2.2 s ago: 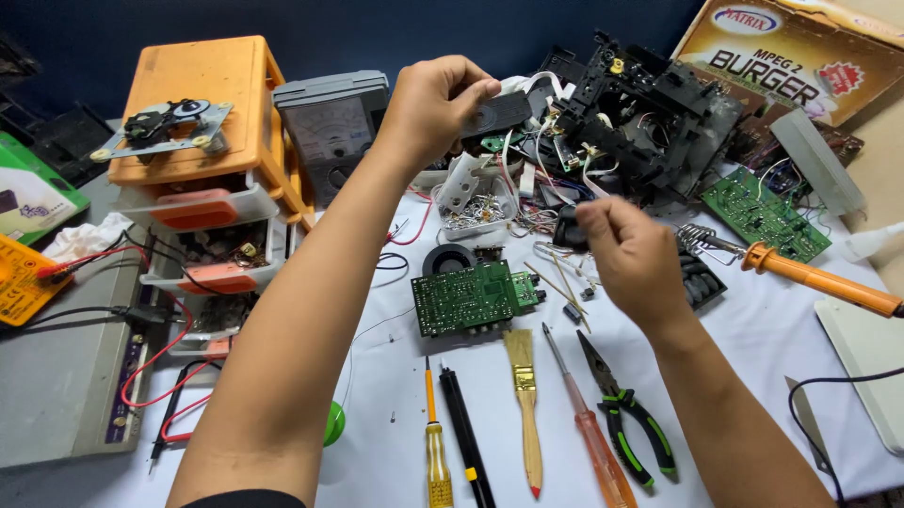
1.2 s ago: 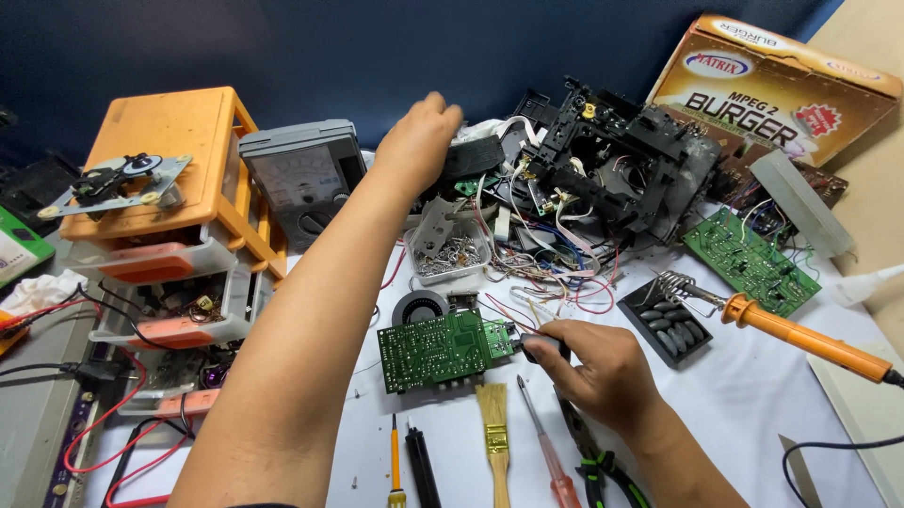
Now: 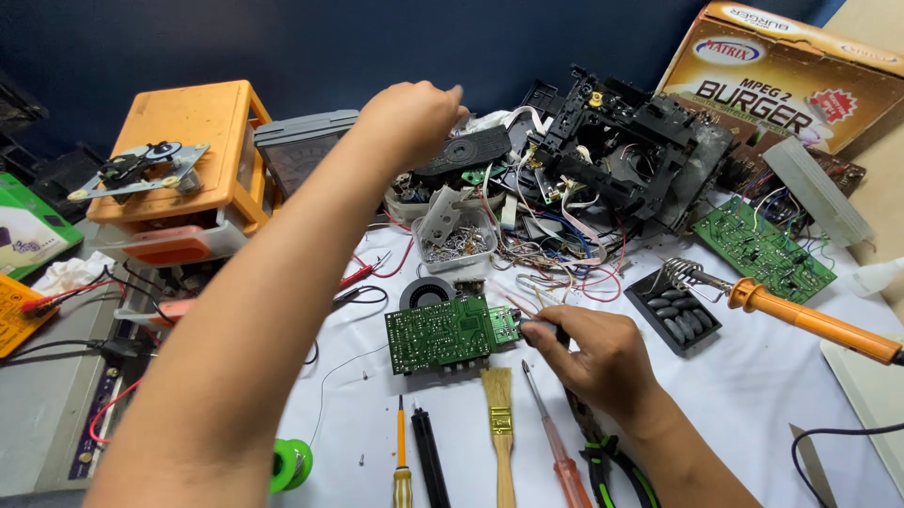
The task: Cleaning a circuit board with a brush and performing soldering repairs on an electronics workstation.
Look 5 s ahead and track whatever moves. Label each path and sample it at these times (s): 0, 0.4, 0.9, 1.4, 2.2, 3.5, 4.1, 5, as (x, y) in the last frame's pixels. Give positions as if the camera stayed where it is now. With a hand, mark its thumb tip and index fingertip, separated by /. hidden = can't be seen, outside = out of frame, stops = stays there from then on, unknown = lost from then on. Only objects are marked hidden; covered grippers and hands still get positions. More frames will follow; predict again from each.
small black cooling fan with wires: (542, 332) (536, 317) (520, 311) (500, 310) (394, 239) (392, 257) (383, 252) (376, 233)
left hand: (452, 120)/(441, 115) (421, 233)/(411, 216) (530, 343)/(516, 289) (506, 329)/(498, 292) (393, 240)/(401, 209) (381, 239)/(399, 233) (361, 232)/(392, 229) (383, 240)/(378, 207)
right hand: (526, 333)/(536, 325) (542, 296)/(532, 317) (540, 294)/(524, 305) (519, 319)/(523, 312) (539, 308)/(540, 274) (543, 304)/(536, 275) (545, 305)/(538, 276) (574, 277)/(563, 254)

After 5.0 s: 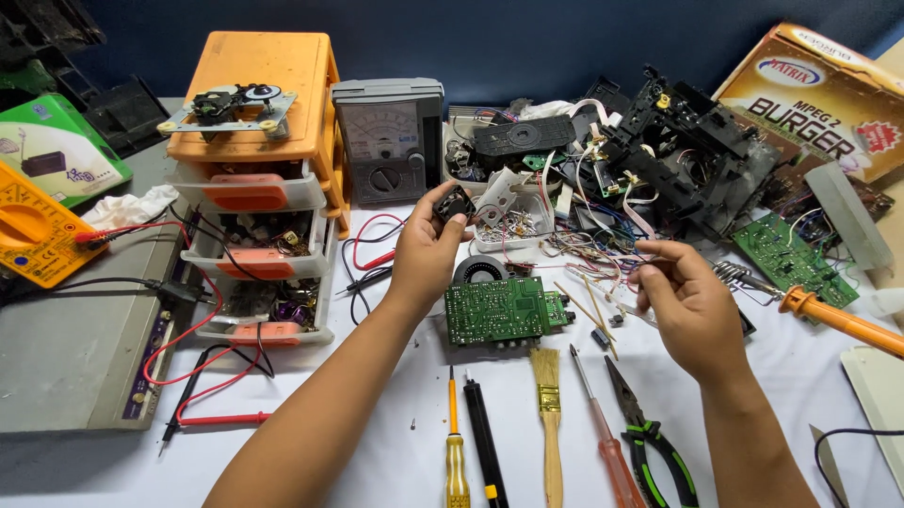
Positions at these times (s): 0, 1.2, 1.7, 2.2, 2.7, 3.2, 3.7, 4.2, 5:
small black cooling fan with wires: (453, 207) (462, 193) (503, 138) (495, 125) (497, 119) (497, 117) (500, 118) (505, 123) (521, 126)
wooden paintbrush with red tip: (549, 416) (592, 421) (557, 113) (543, 105) (560, 103) (566, 106) (590, 107) (599, 88) (612, 87)
left hand: (461, 215)/(454, 182) (468, 204)/(462, 177) (508, 135)/(507, 111) (501, 126)/(500, 101) (501, 122)/(500, 96) (500, 119)/(500, 99) (495, 108)/(497, 98) (510, 135)/(533, 93) (537, 147)/(505, 71)
right hand: (649, 271)/(637, 248) (571, 423)/(557, 397) (525, 120)/(525, 103) (529, 111)/(519, 95) (535, 107)/(524, 95) (532, 107)/(525, 99) (554, 101)/(548, 88) (553, 97)/(552, 79) (568, 92)/(565, 68)

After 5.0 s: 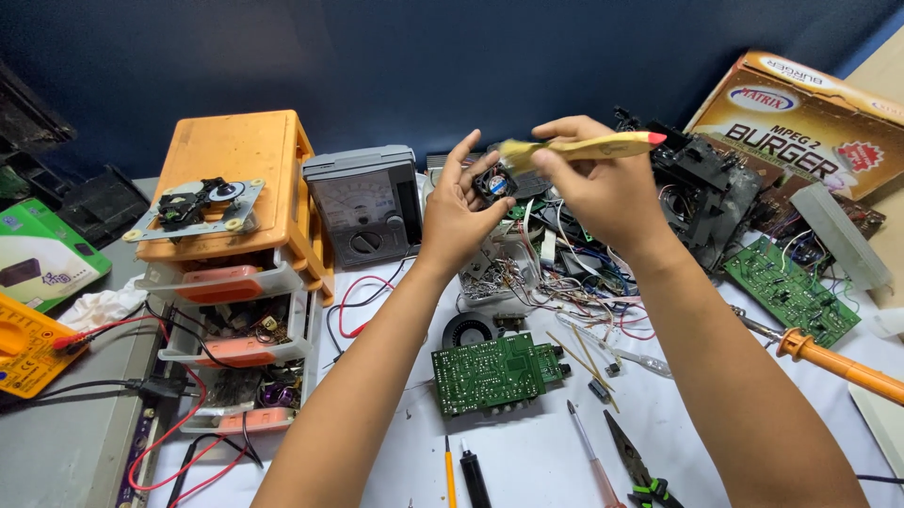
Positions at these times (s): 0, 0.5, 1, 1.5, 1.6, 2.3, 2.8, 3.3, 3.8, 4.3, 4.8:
small black cooling fan with wires: (494, 183) (489, 181) (470, 194) (529, 123) (552, 133) (442, 177) (394, 230) (465, 204) (507, 196) stops
wooden paintbrush with red tip: (579, 148) (585, 143) (633, 144) (669, 182) (689, 198) (577, 238) (518, 198) (523, 239) stops
left hand: (513, 203)/(473, 131) (504, 203)/(467, 135) (483, 210)/(460, 149) (548, 135)/(514, 73) (571, 144)/(550, 83) (421, 160)/(451, 141) (379, 227)/(385, 196) (423, 277)/(424, 228) (339, 395)/(342, 349) (413, 312)/(393, 318) (399, 296)/(420, 275)
right hand: (536, 156)/(530, 134) (556, 140)/(551, 133) (598, 162)/(618, 122) (647, 220)/(655, 181) (661, 239)/(678, 191) (587, 280)/(585, 226) (484, 186)/(485, 156) (479, 222)/(453, 181) (516, 180)/(513, 131) (610, 335)/(616, 345) (594, 385)/(586, 376)

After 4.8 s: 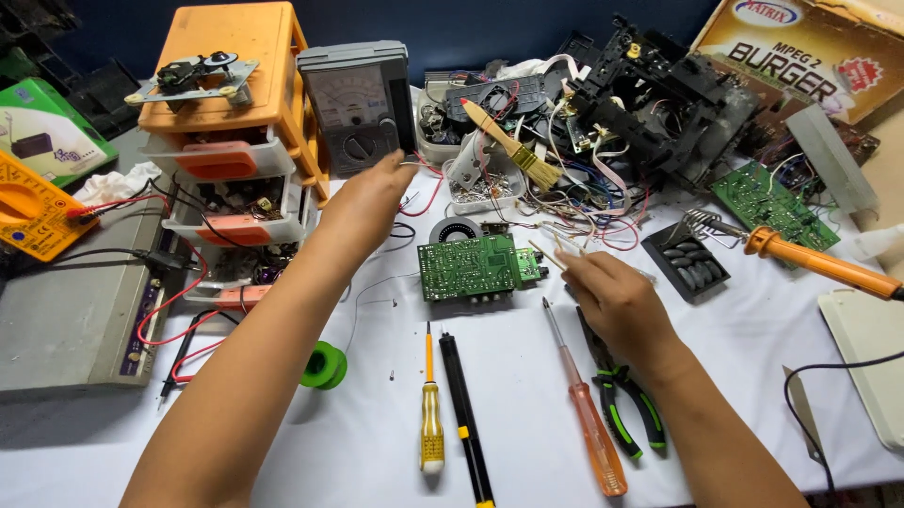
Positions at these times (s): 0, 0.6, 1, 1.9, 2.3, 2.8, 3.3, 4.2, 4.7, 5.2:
orange soldering iron: (802, 257) (802, 257) (802, 257) (802, 257) (802, 257) (802, 257) (802, 257) (718, 234) (665, 220) (622, 248)
left hand: (388, 194)/(408, 174) (401, 217)/(395, 178) (454, 79)/(489, 50) (444, 26)/(471, 24) (431, 171)/(420, 94) (398, 293)/(399, 255) (390, 283)/(375, 284) (373, 259)/(377, 264) (417, 240)/(414, 242) (423, 248)/(430, 244)
right hand: (563, 271)/(556, 262) (551, 244)/(568, 174) (435, 121)/(447, 63) unknown

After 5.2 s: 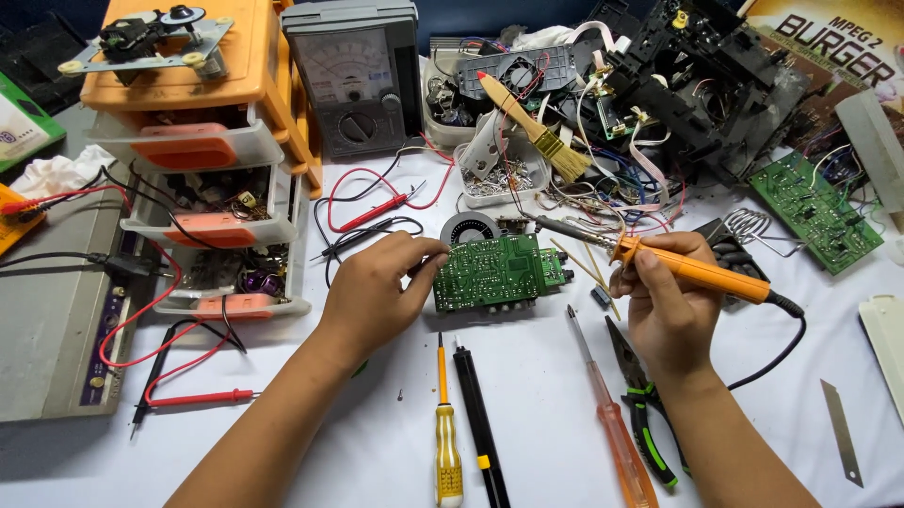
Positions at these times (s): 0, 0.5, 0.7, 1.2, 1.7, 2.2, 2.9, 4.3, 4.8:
orange soldering iron: (671, 264) (666, 265) (666, 266) (659, 270) (652, 276) (645, 278) (633, 277) stops
left hand: (438, 259)/(445, 253) (447, 262)/(446, 262) (448, 260)/(451, 259) (455, 266)/(458, 260) (455, 270)/(457, 263) (454, 268)/(456, 265) stops
right hand: (645, 249)/(644, 241) (642, 252)/(641, 247) (644, 253)/(640, 247) (635, 255)/(632, 255) (625, 264)/(623, 263) (616, 268)/(615, 267) stops

